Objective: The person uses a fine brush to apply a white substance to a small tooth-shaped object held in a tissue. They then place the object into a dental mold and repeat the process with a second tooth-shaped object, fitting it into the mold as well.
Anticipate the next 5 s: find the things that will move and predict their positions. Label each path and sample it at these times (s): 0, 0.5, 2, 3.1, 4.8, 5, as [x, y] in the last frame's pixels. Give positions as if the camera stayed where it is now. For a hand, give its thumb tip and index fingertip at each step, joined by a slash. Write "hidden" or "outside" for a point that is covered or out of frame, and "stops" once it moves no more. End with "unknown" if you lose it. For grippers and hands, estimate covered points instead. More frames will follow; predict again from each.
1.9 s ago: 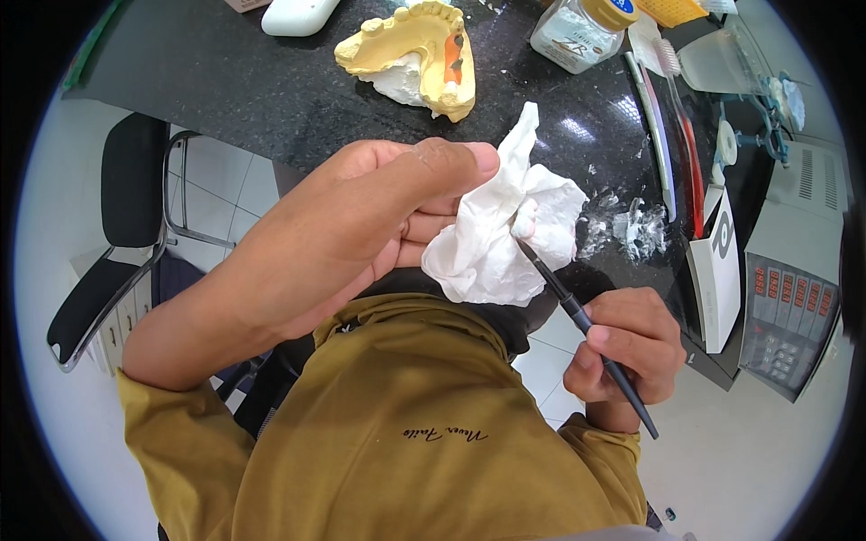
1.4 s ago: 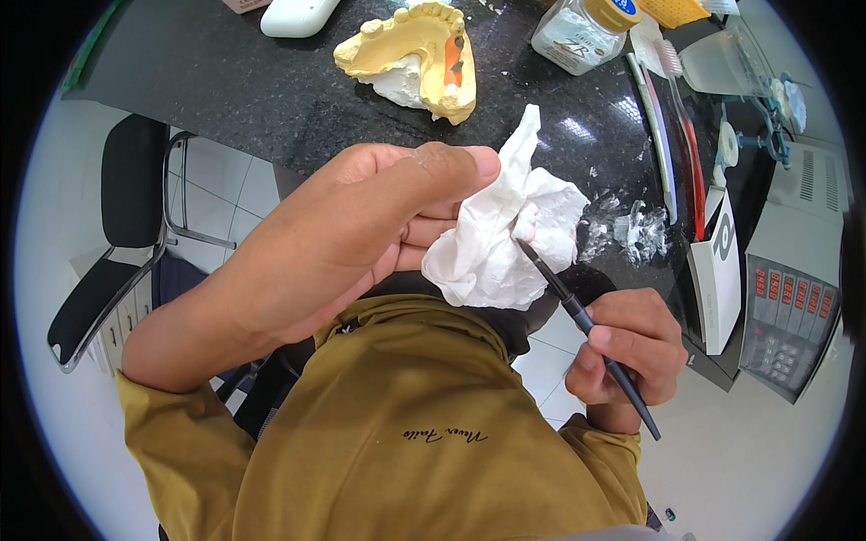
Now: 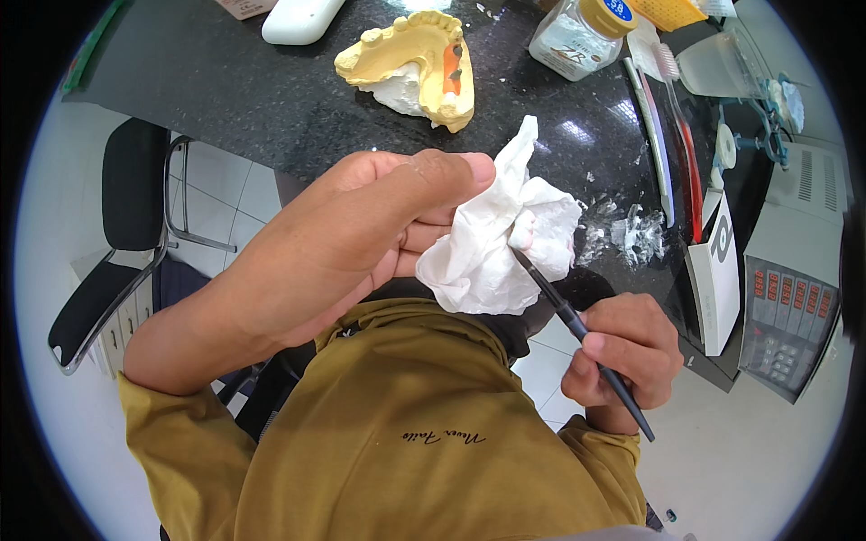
black fine-tipped brush: [582, 334] [594, 332] [778, 256] hidden [614, 132] [614, 132]
crumpled white tissue: [497, 235] [496, 234] [508, 230] [546, 157] [544, 148] [482, 55]
small white dental bridge: [522, 231] [521, 231] [538, 235] [601, 159] [617, 118] [679, 120]
left hand: [470, 159]/[501, 205] [474, 158]/[509, 208] [455, 146]/[520, 202] [438, 152]/[543, 123] [464, 165]/[542, 113] [287, 26]/outside
right hand: [573, 336]/[594, 337] [580, 339]/[606, 335] [788, 276]/[787, 247] [593, 200]/[661, 112] [644, 124]/[648, 83] [703, 128]/[699, 86]

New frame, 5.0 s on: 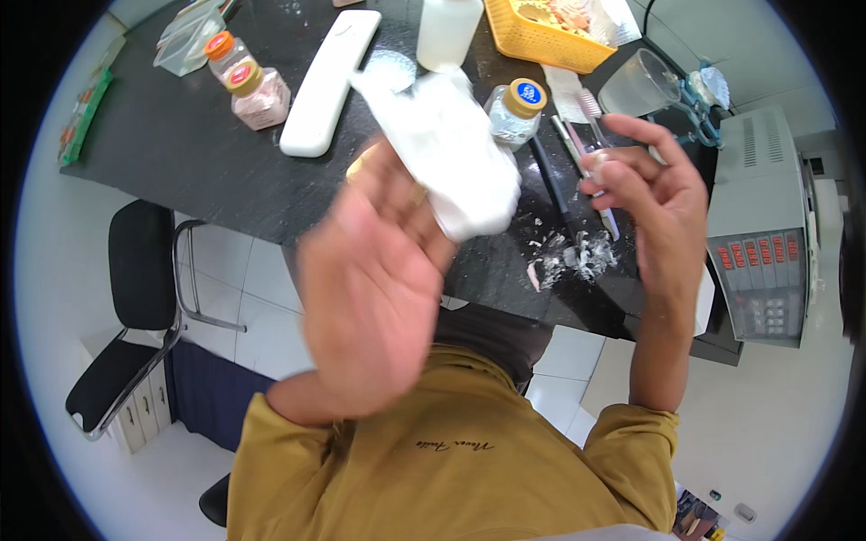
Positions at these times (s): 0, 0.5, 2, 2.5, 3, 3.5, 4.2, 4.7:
crumpled white tissue: [447, 151] [400, 90] stops
small white dental bridge: [594, 162] [633, 190] [534, 188] [538, 189] [541, 189] [533, 190] [530, 189] [526, 187]
yellow dental mold: [360, 165] [360, 165] [502, 245] [513, 246] [517, 250] [515, 247] [516, 250] [498, 232]
left hand: [352, 184]/[423, 125] [416, 198]/[359, 95] [531, 252]/[500, 166] [535, 249]/[510, 168] [537, 249]/[521, 170] [536, 246]/[518, 170] [539, 246]/[518, 170] [529, 238]/[485, 146]
right hand: [609, 164]/[608, 127] [640, 189]/[639, 146] [559, 185]/[552, 146] [563, 187]/[559, 142] [562, 189]/[563, 140] [551, 199]/[559, 150] [539, 203]/[555, 155] [554, 219]/[559, 174]

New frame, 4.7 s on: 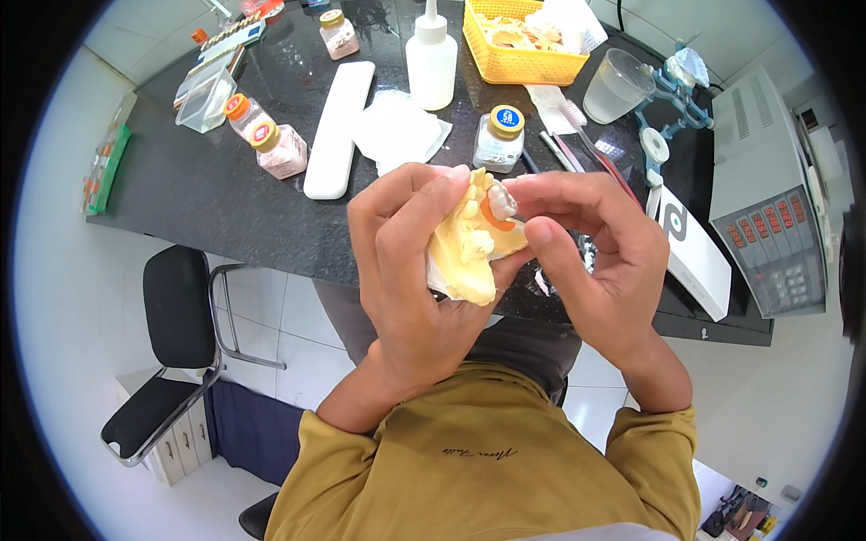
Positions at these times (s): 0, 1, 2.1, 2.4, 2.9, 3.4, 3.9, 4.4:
small white dental bridge: [502, 202] [517, 195] [572, 213] [576, 212] [574, 216] [569, 210] [561, 207] [565, 230]
yellow dental mold: [472, 239] [510, 209] [592, 232] [594, 232] [592, 236] [587, 231] [578, 229] [575, 252]
left hand: [519, 245]/[455, 175] [537, 278]/[481, 145] [570, 286]/[562, 184] [575, 287]/[563, 186] [570, 292]/[566, 199] [568, 285]/[562, 195] [563, 281]/[548, 192] [565, 299]/[548, 214]
right hand: [531, 224]/[531, 185] [537, 281]/[534, 158] [558, 277]/[634, 182] [562, 276]/[637, 182] [561, 284]/[631, 184] [559, 283]/[622, 180] [557, 287]/[613, 180] [543, 309]/[614, 211]

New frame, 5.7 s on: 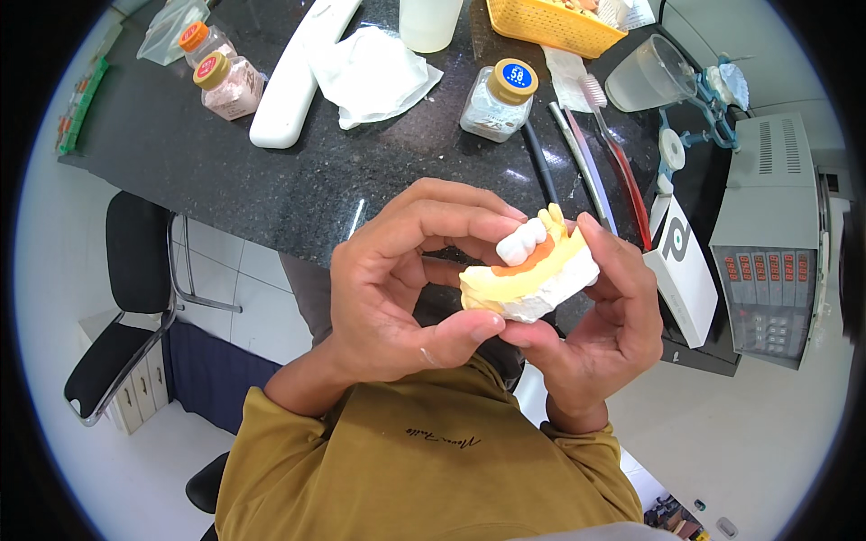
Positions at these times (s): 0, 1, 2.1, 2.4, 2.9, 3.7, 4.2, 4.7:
small white dental bridge: [521, 242] [498, 258] [484, 258] [484, 261] [486, 265] [493, 273] stops
yellow dental mold: [532, 270] [516, 277] [506, 282] [511, 283] stops
left hand: [509, 332]/[502, 224] [486, 254]/[478, 216] [484, 271]/[469, 232] [454, 294]/[464, 238] [405, 319]/[456, 251] [395, 328]/[464, 261] [382, 320]/[463, 250] [394, 312]/[473, 259]
right hand: [485, 339]/[586, 221] [484, 326]/[569, 224] [473, 338]/[557, 226] [475, 346]/[562, 226] [471, 349]/[562, 228] [470, 363]/[565, 234] [473, 357]/[564, 230] [477, 337]/[567, 234]

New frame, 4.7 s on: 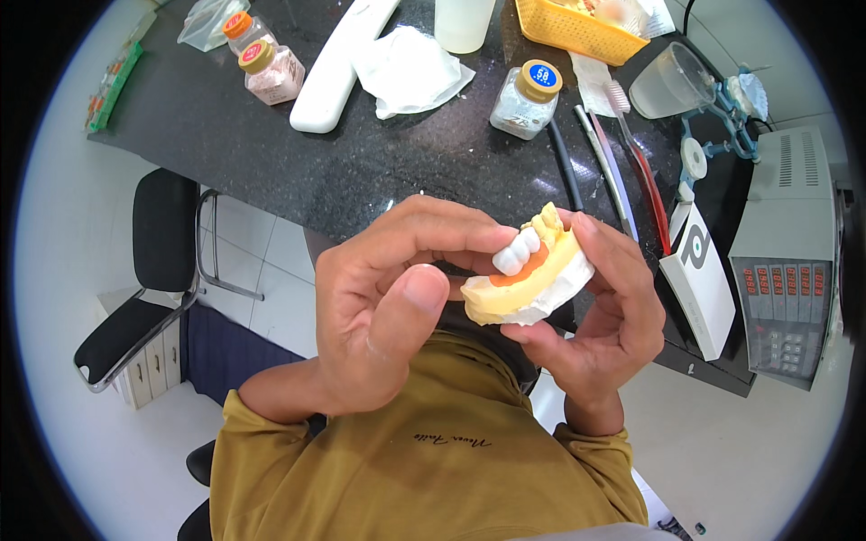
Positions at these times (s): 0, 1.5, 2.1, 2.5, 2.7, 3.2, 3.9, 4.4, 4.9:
small white dental bridge: [516, 252] [501, 243] [503, 243] [495, 248] [497, 251] [496, 254] [470, 217] [407, 207] [389, 240]
yellow dental mold: [532, 272] [519, 269] [519, 269] [519, 269] [519, 271] [516, 272] [523, 267] [494, 221] [480, 202]
left hand: [419, 265]/[495, 241] [490, 254]/[487, 220] [487, 247]/[476, 226] [474, 239]/[470, 231] [475, 242]/[471, 236] [480, 242]/[481, 221] [451, 210]/[466, 191] [376, 196]/[416, 168] [370, 240]/[393, 205]
right hand: [496, 319]/[584, 220] [482, 323]/[566, 220] unknown

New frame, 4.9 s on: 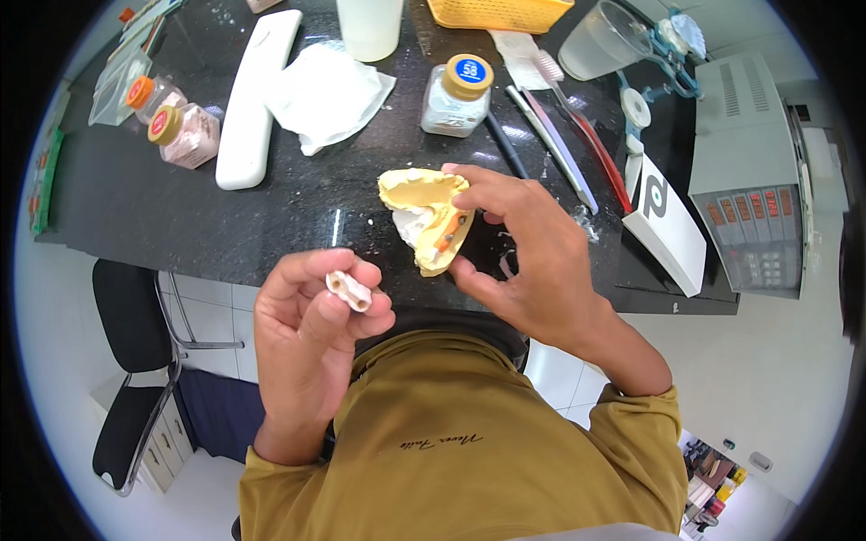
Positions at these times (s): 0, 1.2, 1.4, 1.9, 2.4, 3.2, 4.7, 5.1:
black fine-tipped brush: [509, 153] [717, 41] [629, 92] [656, 257] [594, 310] [591, 314] [559, 345] [562, 344]
small white dental bridge: [348, 291] [465, 326] [464, 322] [468, 308] [468, 313] [470, 315] [479, 313] [479, 313]
left hand: [329, 298]/[341, 252] [455, 330]/[458, 302] [454, 329]/[457, 297] [464, 320]/[455, 276] [463, 322]/[453, 277] [465, 327]/[455, 281] [475, 331]/[464, 289] [475, 330]/[465, 288]
right hand: [467, 255]/[467, 198] [687, 30]/[685, 27] [601, 83]/[605, 79] [639, 245]/[621, 219] [561, 306]/[572, 291] [558, 307]/[568, 292] [535, 355]/[558, 337] [540, 353]/[564, 333]

